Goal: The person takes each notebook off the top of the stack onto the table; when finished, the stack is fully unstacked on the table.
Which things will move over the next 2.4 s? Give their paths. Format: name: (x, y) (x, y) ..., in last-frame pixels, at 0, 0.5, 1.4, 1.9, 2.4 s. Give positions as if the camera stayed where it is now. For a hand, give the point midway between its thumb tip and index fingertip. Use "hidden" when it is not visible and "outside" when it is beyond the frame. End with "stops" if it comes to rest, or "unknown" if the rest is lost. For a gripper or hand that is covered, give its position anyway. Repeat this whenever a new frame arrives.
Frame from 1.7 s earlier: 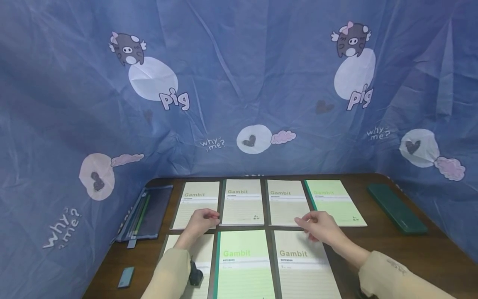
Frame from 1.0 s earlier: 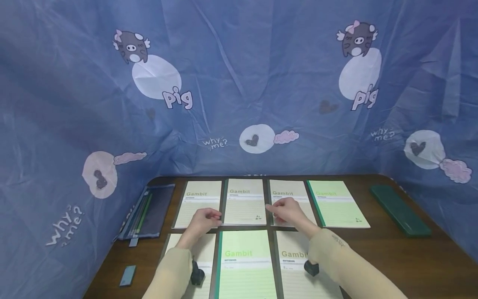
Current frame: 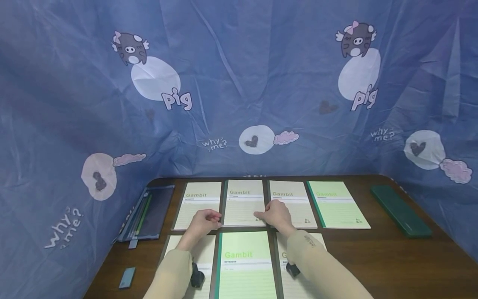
beige Gambit notebook with gray spine: (244, 203) (245, 201) (258, 203) (291, 213) (328, 230)
right hand: (256, 213) (257, 208) (272, 201) (306, 212) (342, 230)

